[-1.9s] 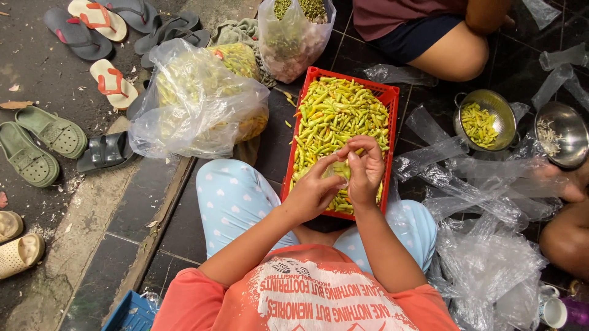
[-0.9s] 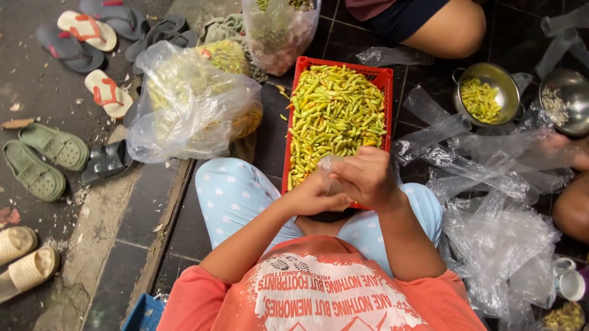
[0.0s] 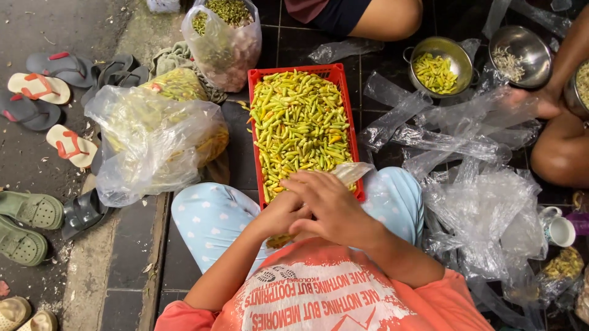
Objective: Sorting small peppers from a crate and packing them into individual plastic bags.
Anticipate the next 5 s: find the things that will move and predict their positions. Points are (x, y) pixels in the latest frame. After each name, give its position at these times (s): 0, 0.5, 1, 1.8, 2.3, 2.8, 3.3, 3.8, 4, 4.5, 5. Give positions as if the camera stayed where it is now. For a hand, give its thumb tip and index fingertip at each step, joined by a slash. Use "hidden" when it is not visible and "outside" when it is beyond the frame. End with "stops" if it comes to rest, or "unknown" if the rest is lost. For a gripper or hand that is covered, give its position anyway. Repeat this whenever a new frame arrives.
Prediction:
small clear plastic bag of peppers: (318, 198) (307, 178) (284, 159) (289, 195) (296, 190) (303, 188) (297, 188) (300, 190) (299, 190) (304, 187) (308, 186)
left hand: (317, 205)/(310, 213) (285, 182)/(294, 201) (292, 175)/(287, 181) (286, 188)/(287, 190) (290, 194)/(293, 192) (298, 191)/(303, 192) (294, 187)/(293, 187) (295, 189)/(297, 186) (299, 190)/(301, 183) (295, 181)/(296, 178) (298, 190)/(303, 188)
right hand: (286, 228)/(283, 182) (293, 189)/(301, 194) (295, 186)/(299, 183) (289, 179)/(289, 180) (291, 180)/(295, 175) (300, 179)/(300, 177) (295, 183)/(293, 182) (297, 189)/(297, 182) (303, 184)/(299, 179) (303, 183)/(310, 170) (302, 180)/(302, 172)

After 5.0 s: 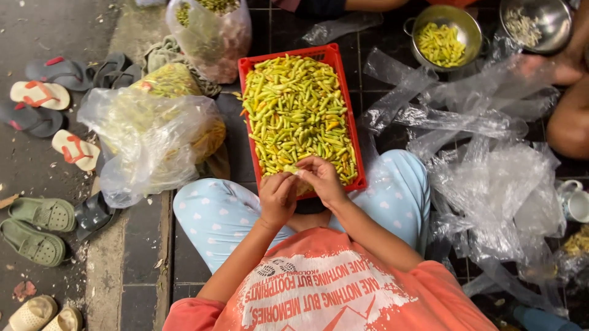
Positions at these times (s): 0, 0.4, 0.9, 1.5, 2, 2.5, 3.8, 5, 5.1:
small clear plastic bag of peppers: (298, 180) (334, 176) (364, 96) (359, 113) stops
narrow clear plastic bag: hidden hidden hidden (374, 178) (332, 124) (275, 171) (292, 162) (295, 180) (301, 185)
left hand: (294, 182)/(298, 180) (300, 213)/(296, 209) (249, 263)/(248, 263) (317, 255)/(307, 252) (320, 187)/(306, 164) (301, 196)/(293, 187) (289, 189)/(285, 184) (296, 197)/(292, 193) (302, 203)/(294, 199)
right hand: (297, 172)/(297, 164) (342, 153)/(337, 158) (374, 107)/(374, 104) (376, 184)/(376, 175) (328, 162)/(329, 164) (306, 176)/(308, 170) (298, 185)/(298, 173) (304, 185)/(304, 182) (310, 184)/(308, 181)

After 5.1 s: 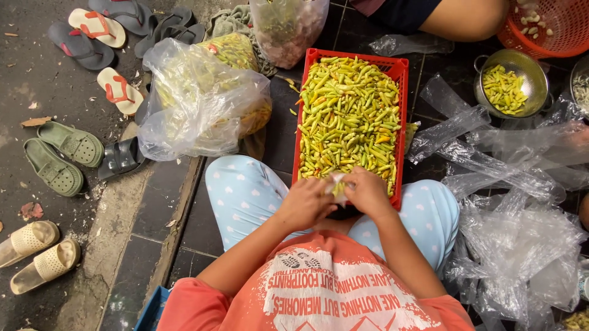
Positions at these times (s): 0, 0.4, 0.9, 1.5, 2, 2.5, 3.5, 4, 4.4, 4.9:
narrow clear plastic bag: (337, 188) (315, 187) (275, 196) (277, 192) (305, 174) (323, 167) (336, 150) (343, 152) (346, 149) (350, 149)
handful of yellow-green peppers: hidden hidden hidden hidden hidden (365, 133) (371, 131) (367, 135) (353, 146) (355, 147)
left hand: (336, 206)/(328, 199) (316, 203)/(321, 203) (272, 205)/(275, 203) (275, 199)/(276, 198) (305, 190)/(303, 188) (321, 185)/(319, 180) (336, 168)/(339, 158) (341, 167)/(343, 159) (347, 166)/(346, 163) (348, 165)/(350, 163)
right hand: (344, 189)/(342, 186) (320, 122)/(322, 114) (299, 117)/(301, 110) (335, 135)/(338, 134) (348, 130)/(359, 115) (353, 129)/(356, 120) (379, 113)/(368, 115) (379, 115)/(367, 117) (358, 129)/(356, 131) (343, 147)/(345, 139)

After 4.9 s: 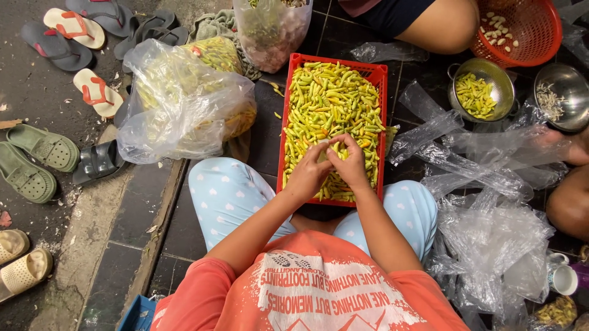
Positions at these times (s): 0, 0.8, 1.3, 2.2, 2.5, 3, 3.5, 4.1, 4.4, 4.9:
narrow clear plastic bag: (335, 152) (330, 148) (333, 150) (314, 142) (318, 154) (323, 155) (326, 156) (329, 152) (329, 154) (321, 161)
handful of yellow-green peppers: hidden hidden hidden hidden (349, 144) (355, 149) (355, 138) (337, 147) (336, 151) hidden
left hand: (333, 167)/(335, 165) (333, 167)/(335, 166) (334, 168)/(336, 166) (315, 157)/(318, 155) (319, 168)/(321, 162) (317, 169)/(329, 159) (324, 170)/(326, 163) (327, 170)/(329, 166) (325, 171)/(328, 168) (326, 176)/(331, 174)
right hand: (328, 149)/(330, 142) (340, 140)/(333, 140) (329, 154)/(336, 141) (325, 157)/(333, 139) (340, 141)/(344, 131) (360, 131)/(351, 131) (364, 125)/(355, 114) (330, 143)/(331, 135) (330, 148)/(335, 135) (332, 142)/(322, 132)

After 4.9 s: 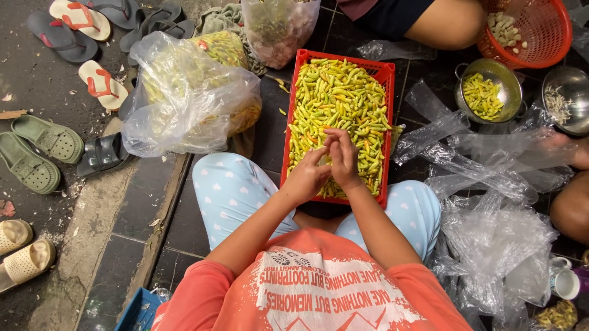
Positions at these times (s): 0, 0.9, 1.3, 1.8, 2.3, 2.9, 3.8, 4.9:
narrow clear plastic bag: (326, 158) (329, 152) (317, 149) (316, 149) (329, 141) (320, 141) (326, 147) (321, 149)
handful of yellow-green peppers: hidden hidden hidden (333, 135) (353, 141) (354, 138) (339, 138) (337, 143)
left hand: (330, 173)/(335, 171) (327, 169)/(327, 164) (320, 160)/(318, 161) (317, 164)/(317, 163) (327, 158)/(325, 156) (315, 155)/(320, 150) (328, 158)/(328, 156) (327, 163)/(328, 164)
right hand: (338, 138)/(328, 129) (337, 156)/(341, 139) (343, 125)/(348, 115) (325, 137)/(328, 127) (356, 122)/(347, 124) (360, 121)/(352, 123) (355, 116)/(341, 124) (324, 136)/(331, 137)

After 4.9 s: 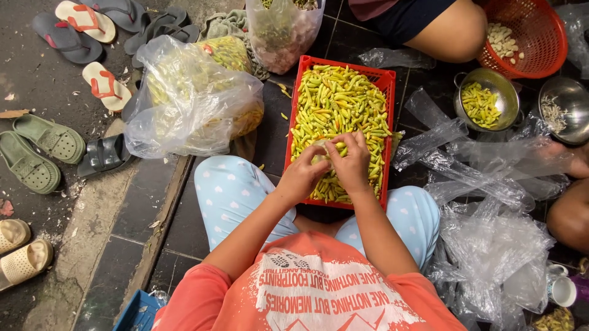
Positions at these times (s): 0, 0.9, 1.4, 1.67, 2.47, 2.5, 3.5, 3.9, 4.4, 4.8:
narrow clear plastic bag: (323, 154) (333, 149) (333, 132) (325, 132) (322, 143) (322, 142) (358, 159) (349, 163) (352, 161) (347, 156)
handful of yellow-green peppers: hidden hidden hidden (339, 160) (353, 156) (353, 155) (372, 145) (369, 149) (364, 155) (356, 159)
left hand: (328, 168)/(329, 168) (326, 152)/(325, 154) (328, 142)/(329, 141) (324, 139)/(326, 139) (327, 157)/(333, 160) (327, 158)/(333, 161) (365, 160)/(369, 166) (353, 164)/(355, 167) (352, 167)/(359, 174) (349, 168)/(358, 173)
right hand: (326, 142)/(333, 142) (340, 139)/(345, 132) (325, 164)/(341, 144) (325, 163)/(334, 150) (357, 137)/(348, 135) (359, 136)/(351, 136) (398, 122)/(386, 125) (367, 146)/(353, 163) (393, 134)/(365, 145) (395, 160)/(361, 138)

